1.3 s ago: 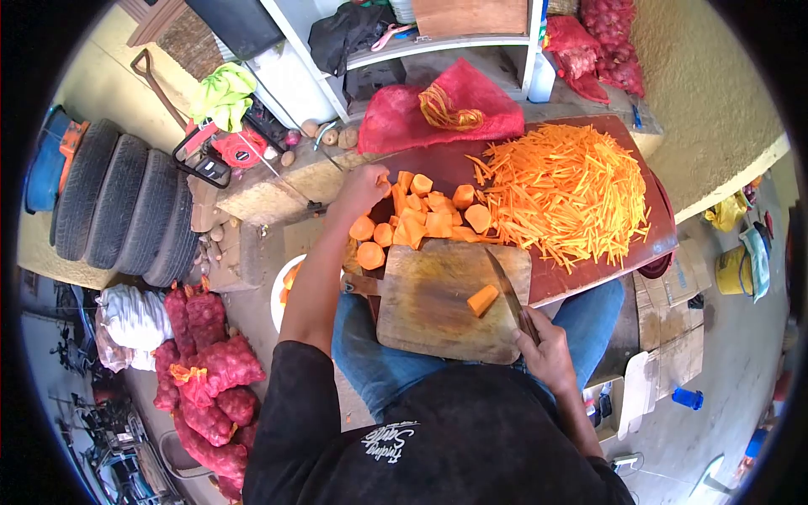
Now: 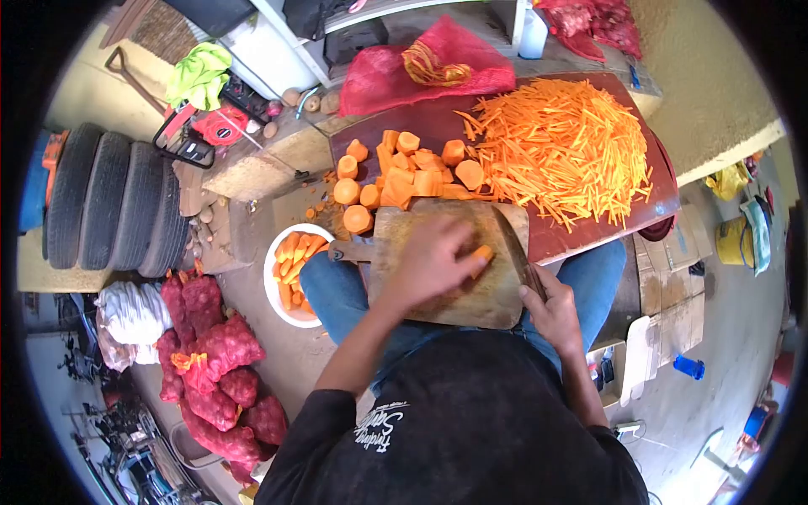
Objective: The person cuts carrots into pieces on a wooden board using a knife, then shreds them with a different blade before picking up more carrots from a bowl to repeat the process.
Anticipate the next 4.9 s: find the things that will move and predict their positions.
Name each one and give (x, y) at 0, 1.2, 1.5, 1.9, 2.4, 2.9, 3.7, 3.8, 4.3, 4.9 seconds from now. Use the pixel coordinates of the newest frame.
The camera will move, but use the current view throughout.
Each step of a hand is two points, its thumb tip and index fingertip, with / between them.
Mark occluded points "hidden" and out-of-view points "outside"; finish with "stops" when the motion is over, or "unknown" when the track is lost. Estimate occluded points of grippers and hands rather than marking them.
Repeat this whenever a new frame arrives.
large knife with wooden handle: (518, 255) (511, 258) (506, 259) (500, 260) (500, 262) (467, 266) (448, 273) (445, 271) (453, 270) (454, 255)
tapered carrot chunk: (481, 256) (373, 136) stops
left hand: (476, 258)/(466, 234) (370, 138)/(373, 123) (390, 160)/(378, 134) (408, 199)/(401, 168) (391, 161)/(382, 144) (300, 210)/(296, 201) (369, 224)/(358, 210) (401, 223)/(391, 207) (289, 239)/(282, 234) (324, 303)/(319, 299)
right hand: (522, 290)/(526, 268) (512, 295)/(520, 268) (510, 298)/(518, 269) (503, 301)/(512, 268) (504, 301)/(513, 269) (484, 307)/(487, 278) (465, 307)/(462, 274) (463, 309)/(460, 277) (471, 299)/(469, 283) (467, 259)/(468, 261)

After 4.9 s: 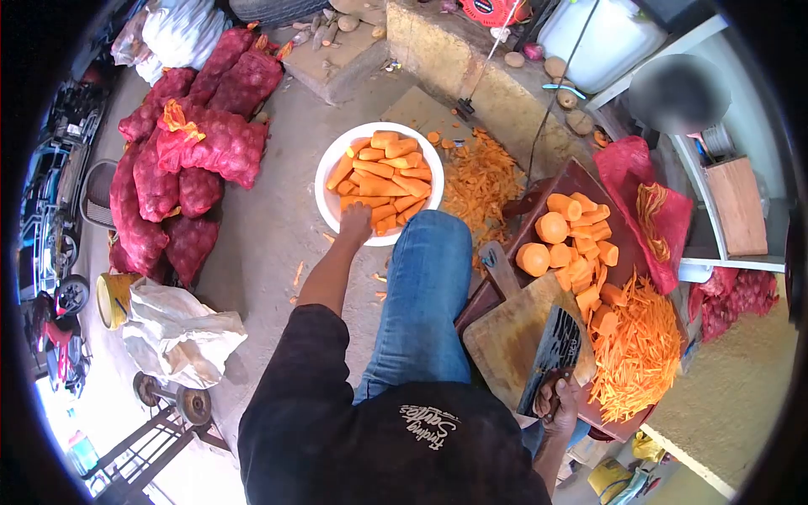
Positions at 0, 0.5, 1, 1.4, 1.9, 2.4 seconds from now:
large knife with wooden handle: (552, 362) (555, 370) (570, 406) (560, 414) (560, 382) (588, 382)
whole peeled carrot: (364, 202) (409, 194) (558, 358) (557, 364) (558, 366) (561, 369)
left hand: (367, 223)/(365, 213) (403, 196)/(397, 184) (536, 364)/(547, 359) (537, 377)/(550, 372) (535, 379)/(552, 376) (543, 383)/(565, 365)
right hand: (562, 380)/(552, 374) (567, 385)/(556, 375) (558, 428)/(556, 422) (546, 434)/(562, 418) (545, 419)/(556, 404) (572, 411)/(582, 396)

